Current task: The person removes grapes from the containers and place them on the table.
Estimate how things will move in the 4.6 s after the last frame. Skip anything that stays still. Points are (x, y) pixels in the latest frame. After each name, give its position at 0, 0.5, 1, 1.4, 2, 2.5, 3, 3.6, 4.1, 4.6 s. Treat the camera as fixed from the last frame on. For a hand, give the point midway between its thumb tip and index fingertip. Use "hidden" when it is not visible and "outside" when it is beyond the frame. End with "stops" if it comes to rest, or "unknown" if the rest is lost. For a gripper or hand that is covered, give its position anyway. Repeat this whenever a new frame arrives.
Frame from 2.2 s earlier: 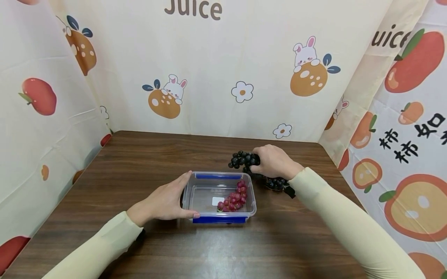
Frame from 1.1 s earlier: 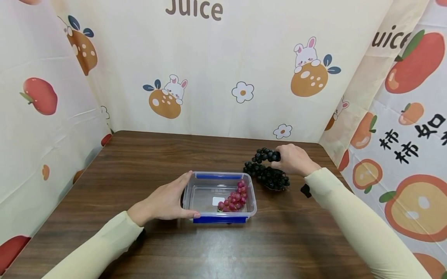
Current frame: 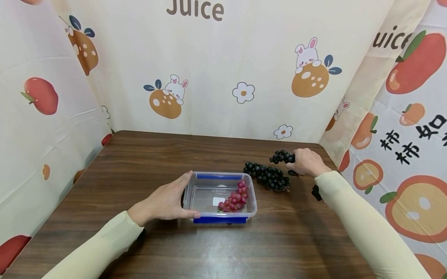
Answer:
bunch of black grapes: (288, 158) (291, 162) (292, 168) (292, 171) (292, 173) (295, 176) stops
right hand: (291, 159) (296, 164) (297, 175) (297, 179) (297, 177) (298, 178) (290, 161) (275, 159) (260, 168) (247, 178)

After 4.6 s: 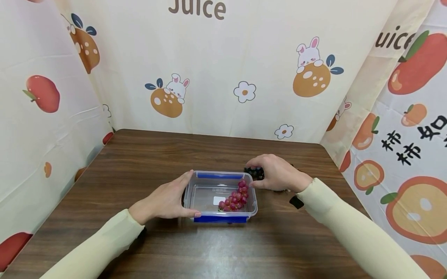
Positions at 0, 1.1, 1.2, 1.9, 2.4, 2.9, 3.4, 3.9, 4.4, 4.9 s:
bunch of red grapes: (237, 198) (237, 198) (237, 198) (235, 200) (234, 201) (232, 201) (230, 197) (234, 189) (240, 184) (247, 182)
right hand: (248, 177) (234, 198) (234, 199) (234, 204) (235, 206) (235, 206) (234, 201) (235, 193) (243, 188) (251, 187)

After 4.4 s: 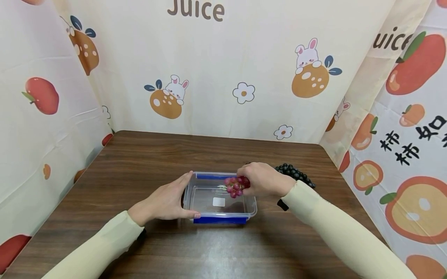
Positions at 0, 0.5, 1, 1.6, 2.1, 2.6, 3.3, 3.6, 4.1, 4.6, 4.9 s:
bunch of red grapes: (240, 185) (247, 183) (251, 182) (259, 181) (263, 180) (269, 183) (273, 187) (274, 190) (273, 196) (272, 200) (272, 201)
right hand: (243, 189) (250, 188) (254, 188) (262, 187) (267, 188) (272, 189) (276, 194) (277, 197) (275, 202) (276, 205) (275, 208)

